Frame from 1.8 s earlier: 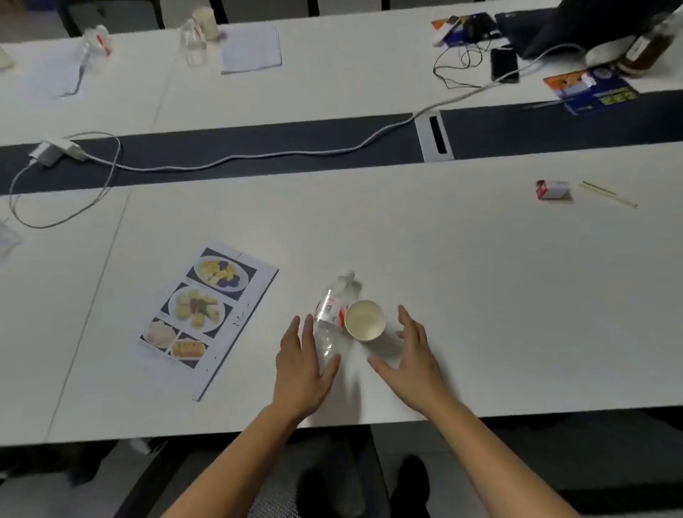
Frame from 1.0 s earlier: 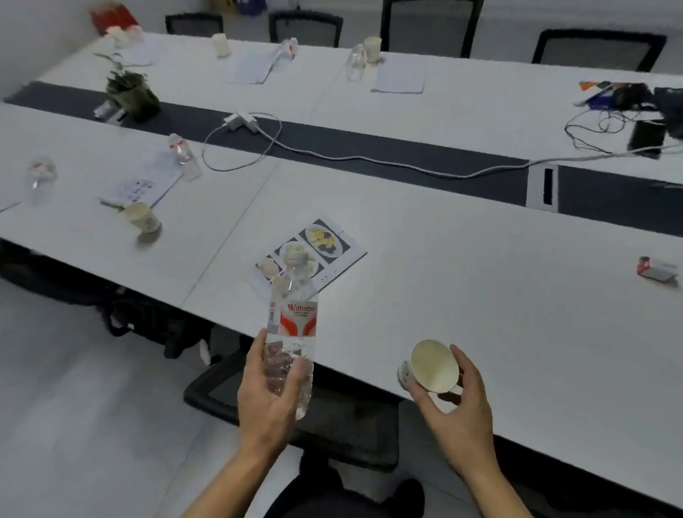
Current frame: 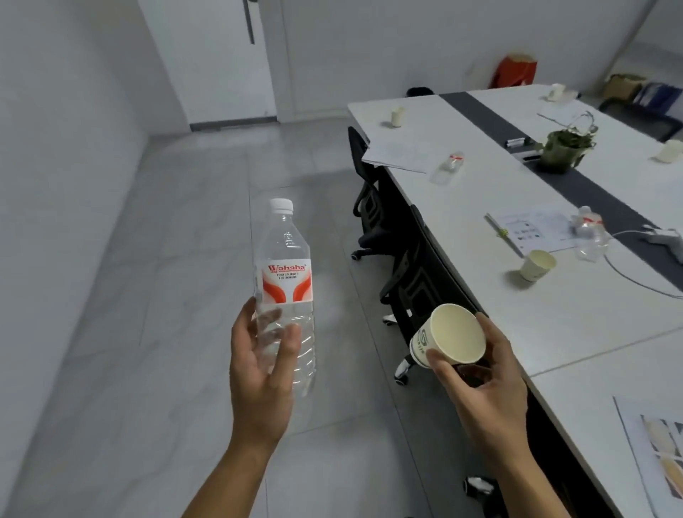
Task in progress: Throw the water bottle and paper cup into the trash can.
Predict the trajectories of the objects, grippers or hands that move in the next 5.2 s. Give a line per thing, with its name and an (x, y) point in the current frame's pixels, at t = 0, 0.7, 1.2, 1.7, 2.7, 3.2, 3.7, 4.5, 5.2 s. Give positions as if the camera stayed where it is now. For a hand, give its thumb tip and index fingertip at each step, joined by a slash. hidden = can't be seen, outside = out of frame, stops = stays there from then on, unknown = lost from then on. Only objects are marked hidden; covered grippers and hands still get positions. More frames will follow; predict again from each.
clear water bottle with red and white label: (285, 297) (249, 96) (255, 33) (283, 10) outside outside outside (427, 50) (418, 93)
white paper cup: (448, 336) (326, 136) (312, 61) (323, 37) (376, 14) (397, 2) (426, 4) (433, 63) (422, 100)
left hand: (291, 331)/(262, 298) (257, 111)/(237, 107) (258, 42)/(247, 41) (285, 19)/(278, 14) outside outside outside (426, 50)/(424, 50) (417, 94)/(414, 94)
right hand: (431, 360)/(472, 315) (317, 138)/(335, 121) (303, 61)/(318, 49) (316, 31)/(329, 30) (370, 7)/(382, 9) outside outside/(431, 0) (431, 55)/(438, 59) (421, 93)/(428, 97)

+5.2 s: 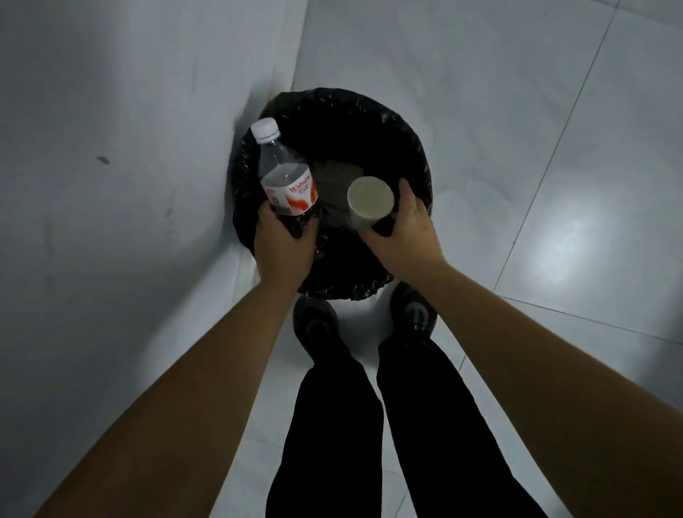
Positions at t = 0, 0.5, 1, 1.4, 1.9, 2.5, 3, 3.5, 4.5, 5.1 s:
clear water bottle with red and white label: (286, 182) (315, 184) (315, 184) (315, 184) hidden hidden hidden hidden hidden hidden
white paper cup: (369, 202) (353, 202) (353, 202) (353, 202) hidden hidden hidden hidden hidden hidden
right hand: (360, 225)/(404, 178) (638, 374)/(615, 227) unknown

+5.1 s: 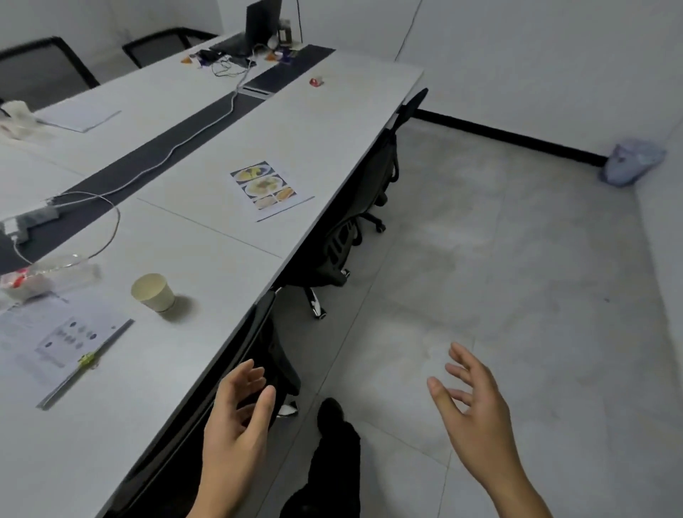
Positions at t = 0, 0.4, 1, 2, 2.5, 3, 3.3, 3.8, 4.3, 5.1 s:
clear water bottle with red and white label: (43, 281) (43, 281) (43, 281) (34, 279) (43, 251) (91, 309) (92, 440) outside hidden hidden
white paper cup: (154, 293) (154, 293) (154, 293) (156, 302) (106, 303) (78, 360) outside hidden hidden hidden
left hand: (270, 392)/(258, 361) (235, 206)/(222, 193) (154, 249)/(126, 247) (166, 290)/(128, 305) (117, 284)/(72, 317) (101, 335)/(22, 393) outside unknown
right hand: (433, 381)/(451, 344) (357, 195)/(364, 174) (201, 185)/(187, 171) (66, 267)/(55, 249) (71, 239)/(57, 221) (142, 285)/(98, 267) (168, 427)/(109, 398) outside unknown

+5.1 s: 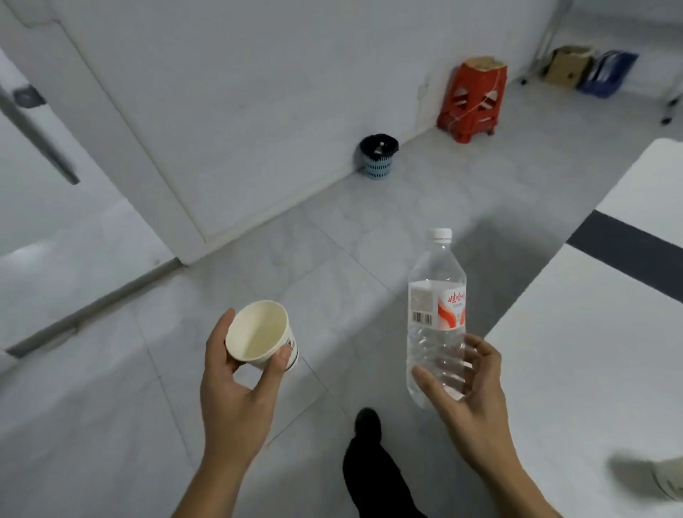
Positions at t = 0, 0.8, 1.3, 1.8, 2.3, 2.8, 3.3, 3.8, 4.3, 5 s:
clear water bottle with red and white label: (437, 317) (339, 57) (371, 34) (387, 19) (398, 59) (387, 136) (384, 136) (384, 136) hidden hidden
white paper cup: (263, 334) (268, 68) (323, 34) (348, 23) (369, 80) (369, 146) (372, 153) (372, 153) (372, 153) hidden
left hand: (288, 356)/(238, 311) (276, 64)/(257, 54) (329, 33)/(318, 21) (353, 19)/(344, 13) (373, 74)/(369, 70) (373, 142)/(369, 138) (376, 96)/(376, 100) (386, 7)/(388, 3) (415, 19)/(423, 12) (399, 53)/(412, 45)
right hand: (416, 377)/(457, 338) (327, 79)/(347, 65) (359, 50)/(376, 43) (377, 29)/(392, 28) (387, 65)/(399, 72) (378, 142)/(388, 145) (395, 100)/(399, 104) (413, 13)/(422, 12) (406, 28)/(416, 29) (354, 80)/(352, 85)

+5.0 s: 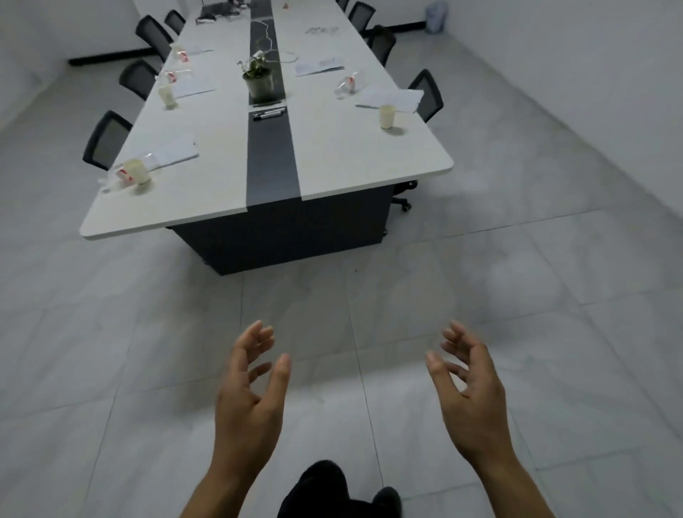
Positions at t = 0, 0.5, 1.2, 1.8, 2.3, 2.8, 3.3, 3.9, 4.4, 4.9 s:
clear water bottle with red and white label: (349, 85) (349, 85) (349, 85) (349, 85) (349, 85) (349, 85) (349, 85) (349, 93) (348, 97) (379, 57)
white paper cup: (387, 116) (387, 116) (387, 116) (387, 116) (387, 116) (387, 116) (387, 116) (387, 116) (383, 117) (421, 51)
left hand: (285, 361)/(268, 325) (436, 201)/(428, 178) (510, 74)/(504, 60) (471, 24)/(464, 16) (437, 14)/(429, 8) (407, 21)/(399, 19) (393, 68)/(387, 75) (391, 88)/(391, 96) (377, 108)/(387, 115) (414, 45)/(424, 44)
right hand: (431, 357)/(448, 325) (537, 218)/(553, 201) (588, 85)/(597, 75) (527, 19)/(529, 12) (469, 12)/(467, 8) (409, 11)/(402, 6) (372, 47)/(357, 50) (361, 86)/(348, 86) (360, 88)/(347, 89) (391, 51)/(378, 47)

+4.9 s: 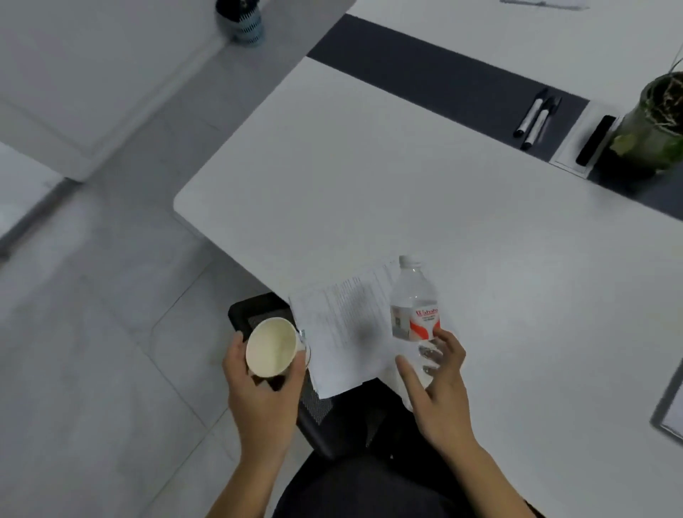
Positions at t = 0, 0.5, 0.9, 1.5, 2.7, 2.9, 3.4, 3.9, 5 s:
clear water bottle with red and white label: (417, 318) (187, 331) (3, 294) (14, 106) outside outside outside outside outside
white paper cup: (275, 347) outside outside outside outside outside outside outside outside
left hand: (305, 354)/(250, 327) outside outside outside outside outside outside outside outside
right hand: (400, 361)/(435, 328) (166, 378)/(177, 341) outside outside/(11, 93) outside outside outside outside outside

